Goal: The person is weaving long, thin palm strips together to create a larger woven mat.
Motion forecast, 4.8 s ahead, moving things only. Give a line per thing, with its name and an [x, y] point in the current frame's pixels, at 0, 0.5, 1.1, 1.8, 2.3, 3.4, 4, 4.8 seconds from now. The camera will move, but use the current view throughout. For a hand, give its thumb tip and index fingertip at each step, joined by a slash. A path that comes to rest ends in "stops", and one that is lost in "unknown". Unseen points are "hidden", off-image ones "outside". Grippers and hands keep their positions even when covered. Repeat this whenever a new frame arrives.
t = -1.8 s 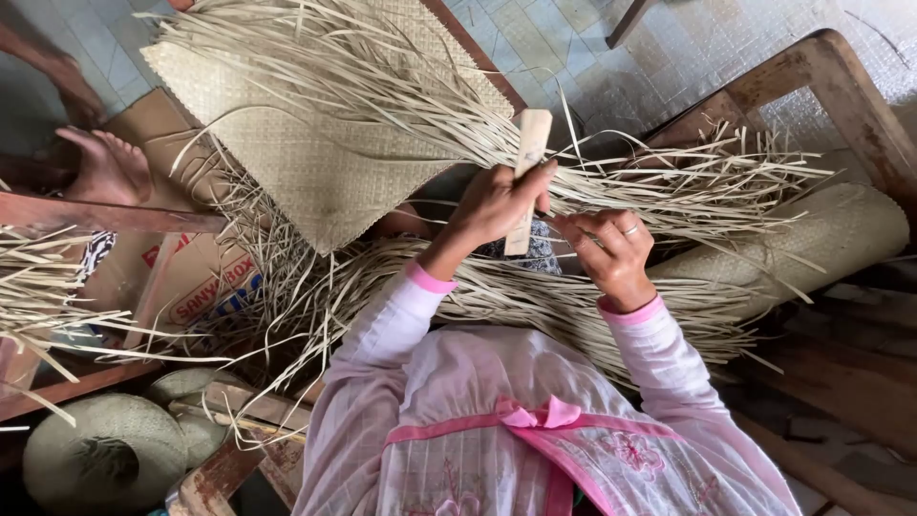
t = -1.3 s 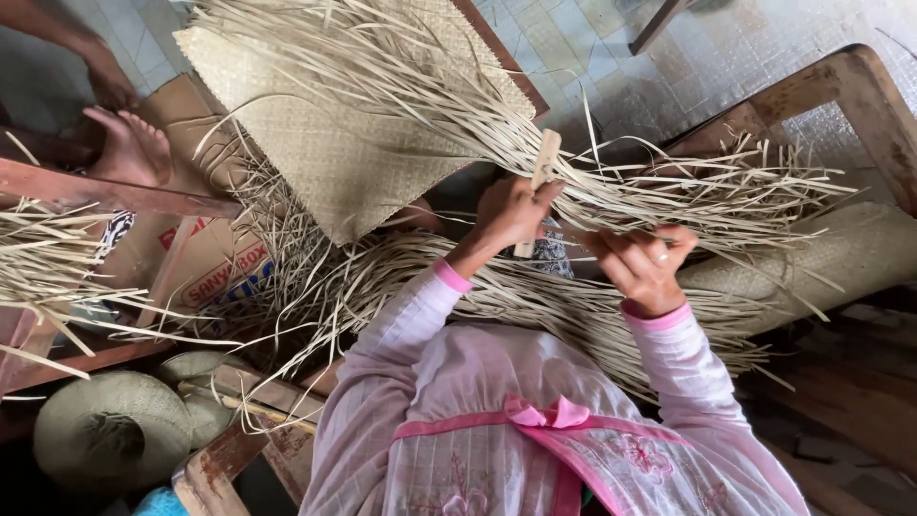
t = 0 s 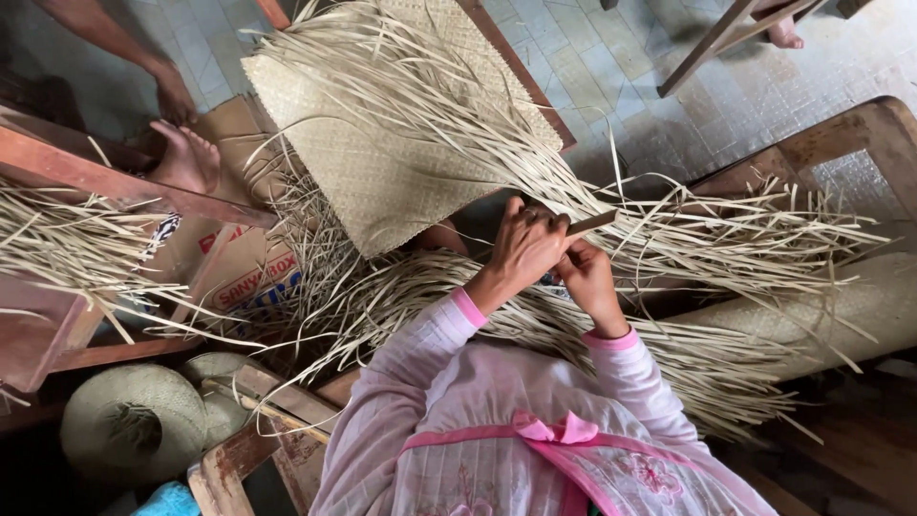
flat wooden scraper: [573, 228] [568, 239] [538, 212] [429, 149] [424, 140] [518, 207] [477, 154] [521, 169]
long thin palm strip: [565, 251] [569, 261] [553, 256] [526, 244] [584, 255] [572, 252] [594, 239] [557, 249]
left hand: [581, 232]/[561, 222] [588, 242]/[563, 235] [558, 202]/[533, 233] [446, 143]/[431, 177] [438, 139]/[426, 162] [557, 192]/[544, 208] [502, 146]/[484, 184] [546, 170]/[518, 185]
right hand: [551, 251]/[550, 265] [554, 262]/[557, 277] [558, 278]/[556, 281] [665, 350]/[659, 343] [809, 382]/[810, 394] [595, 296]/[585, 301] [735, 318]/[728, 316] [584, 283]/[582, 290]

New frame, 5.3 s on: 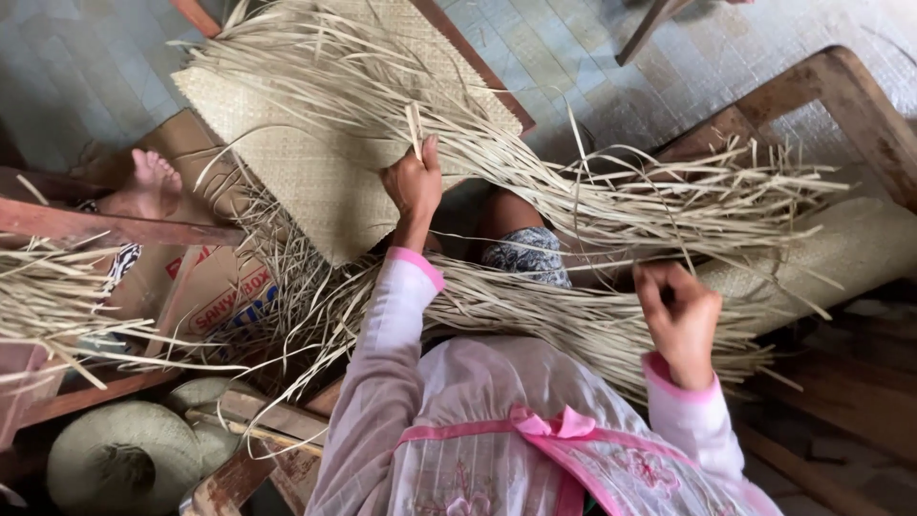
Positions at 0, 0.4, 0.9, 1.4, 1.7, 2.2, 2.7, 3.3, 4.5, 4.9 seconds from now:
flat wooden scraper: [417, 143] [572, 197] [537, 195] [542, 202] [537, 203] [421, 170] [555, 197] [452, 191] [144, 77] [500, 220]
long thin palm strip: [523, 245] [580, 230] [551, 230] [556, 232] [549, 237] [598, 215] [572, 223] [567, 195] [587, 205] [533, 226]
left hand: [433, 141]/[427, 164] [598, 203]/[556, 246] [555, 179]/[536, 230] [562, 194]/[557, 234] [558, 195]/[540, 231] [438, 167]/[432, 201] [583, 183]/[570, 228] [466, 184]/[466, 178] [140, 78]/[90, 69] [509, 238]/[504, 242]
right hand: [640, 279]/[636, 285] [588, 246]/[573, 238] [567, 250]/[552, 246] [558, 247]/[557, 250] [554, 246]/[556, 252] [765, 262]/[765, 287] [575, 226]/[580, 242] [687, 195]/[677, 199] [749, 227]/[742, 210] [551, 230]/[546, 211]

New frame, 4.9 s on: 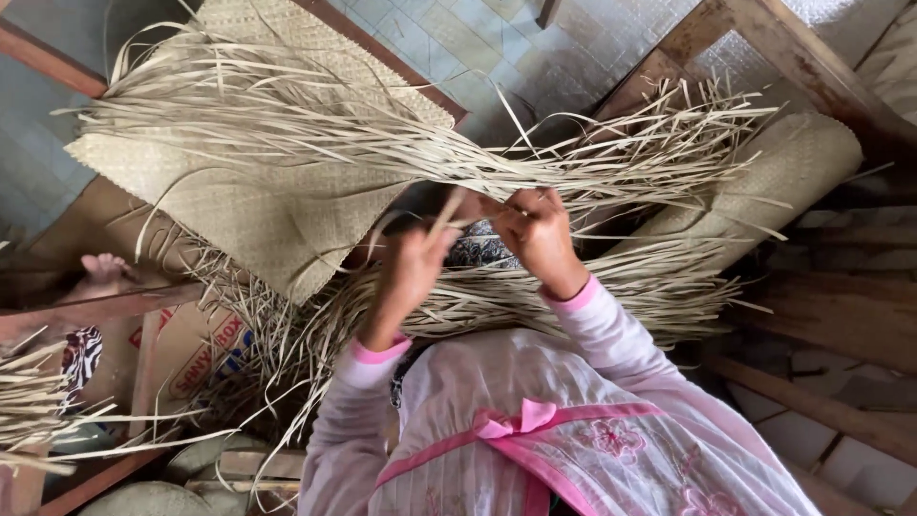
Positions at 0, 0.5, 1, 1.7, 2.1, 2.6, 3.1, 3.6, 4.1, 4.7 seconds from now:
flat wooden scraper: [441, 219] [78, 296] [79, 64] [124, 102] [77, 105] [187, 77] [328, 108] [468, 235] [355, 168] [476, 216]
long thin palm strip: [473, 219] [418, 215] [386, 159] [405, 131] [435, 121] [454, 88] [415, 81] stops
long thin palm strip: hidden hidden hidden hidden hidden hidden [452, 234] [482, 237] [401, 178] [482, 231]
left hand: [454, 236]/[451, 239] [102, 249]/[84, 245] [10, 34]/[18, 31] [148, 110]/[150, 103] [92, 91]/[99, 91] [213, 86]/[215, 76] [330, 112]/[337, 127] [468, 246]/[466, 246] [342, 185]/[341, 170] [496, 205]/[473, 216]
right hand: [492, 219]/[483, 202] [687, 171]/[687, 164] [595, 212]/[589, 199] [624, 149]/[622, 136] [699, 133]/[704, 128] [714, 186]/[721, 146] [504, 239]/[492, 231] [486, 241]/[492, 240] [520, 223]/[520, 216] [488, 234]/[498, 245]

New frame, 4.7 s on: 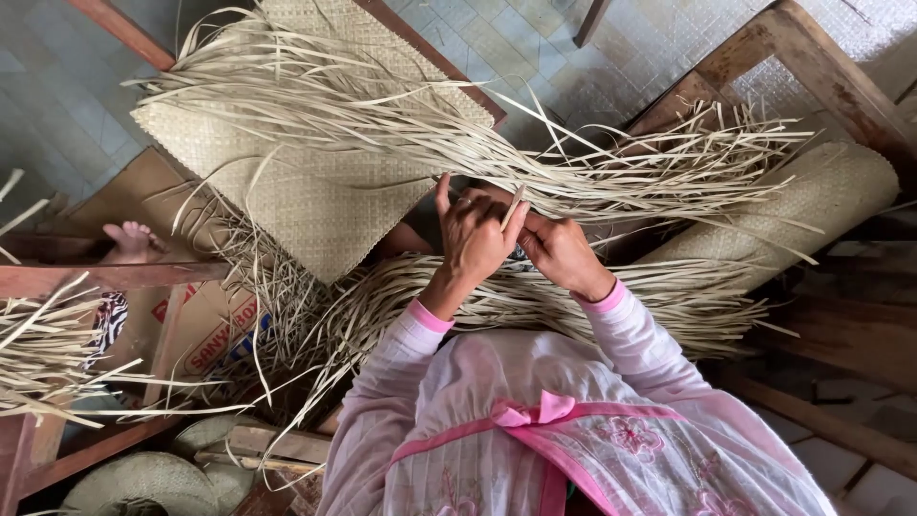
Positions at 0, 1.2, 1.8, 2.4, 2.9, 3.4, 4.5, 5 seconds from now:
flat wooden scraper: [509, 214] [309, 133] [523, 198] [443, 163] [424, 167] [513, 187] [488, 198] [460, 177]
long thin palm strip: [513, 229] [463, 179] [540, 217] [503, 225] [539, 209] [525, 227] [539, 256] [517, 236]
left hand: [530, 204]/[505, 214] [329, 123]/[316, 141] [556, 193]/[530, 204] [465, 154]/[449, 180] [444, 169]/[433, 206] [535, 194]/[509, 214] [520, 202]/[501, 198] [488, 176]/[470, 214]
right hand: [518, 232]/[527, 244] [629, 237]/[622, 247] [536, 223]/[540, 222] [566, 261]/[563, 265] [706, 211]/[701, 218] [528, 238]/[528, 241] [576, 254]/[574, 254] [574, 271]/[574, 275]

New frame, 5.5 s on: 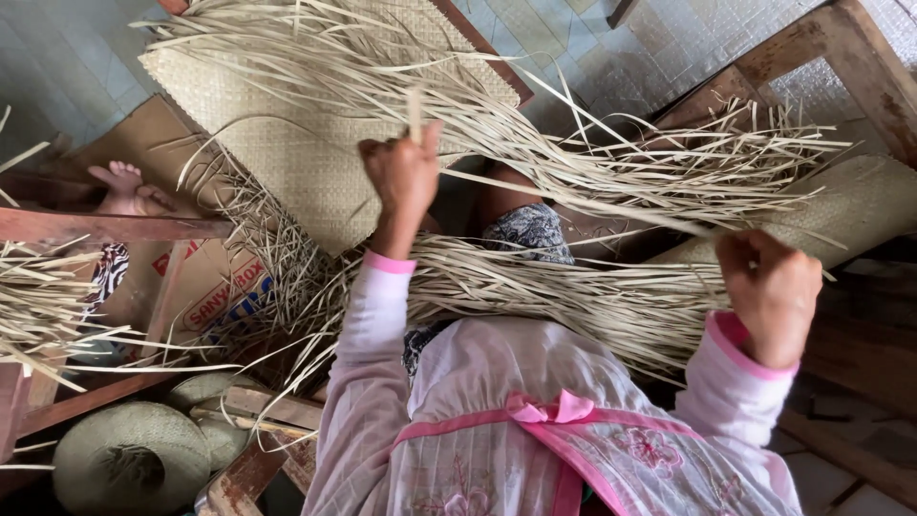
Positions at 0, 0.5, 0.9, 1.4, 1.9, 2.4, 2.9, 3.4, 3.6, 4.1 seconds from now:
flat wooden scraper: [415, 123] [570, 177] [511, 146] [412, 125] [576, 208] [457, 141] [554, 178] [551, 173] [514, 163] [466, 138]
long thin palm strip: [552, 198] [572, 229] [553, 228] [548, 220] [588, 241] [583, 224] [556, 228] [554, 223] [543, 224] [553, 195]
left hand: [442, 119]/[430, 156] [592, 186]/[561, 205] [533, 147]/[513, 185] [431, 121]/[419, 158] [612, 222]/[591, 219] [487, 137]/[469, 164] [568, 188]/[539, 203] [574, 178]/[543, 195] [542, 160]/[512, 179] [484, 135]/[463, 142]
right hand: [729, 238]/[732, 241] [567, 236]/[569, 245] [601, 261]/[601, 272] [693, 291]/[693, 293] [586, 261]/[586, 265] [705, 286]/[722, 304] [552, 232]/[551, 223] [546, 235]/[548, 235] [565, 247]/[567, 249] [628, 252]/[628, 260]

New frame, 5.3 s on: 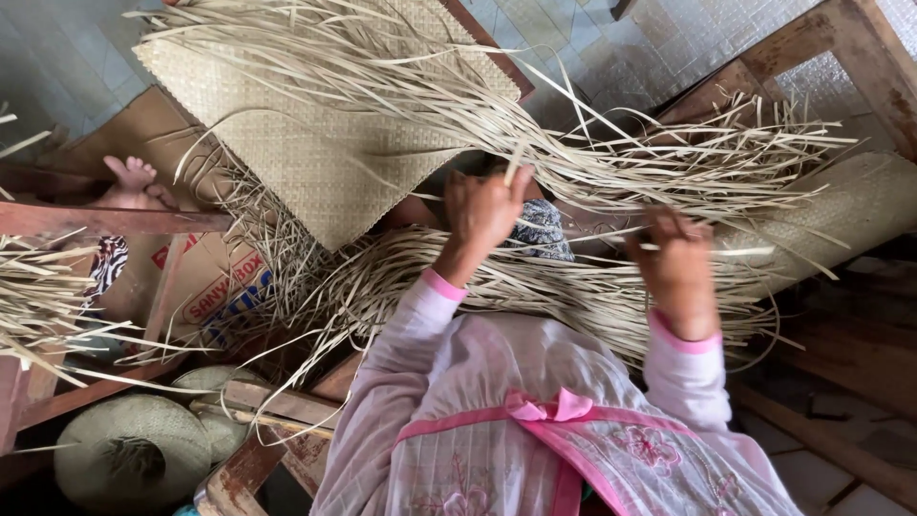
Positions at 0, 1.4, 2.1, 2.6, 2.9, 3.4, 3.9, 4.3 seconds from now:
flat wooden scraper: [512, 169] [465, 161] [446, 202] [534, 182] [549, 177] [516, 164] [457, 155] [434, 155]
long thin palm strip: [580, 238] [566, 270] [547, 242] [566, 211] [564, 222] [559, 236] [575, 252] [574, 203]
left hand: [535, 169]/[509, 201] [485, 154]/[472, 188] [485, 176]/[488, 184] [567, 191]/[559, 198] [583, 186]/[556, 206] [545, 163]/[526, 195] [471, 143]/[465, 172] [445, 144]/[442, 173]
right hand: [627, 236]/[636, 222] [691, 370]/[704, 370] [603, 212]/[598, 218] [578, 216]/[570, 216] [556, 226]/[561, 226] [591, 280]/[595, 287] [695, 339]/[712, 351] [720, 257]/[736, 280]

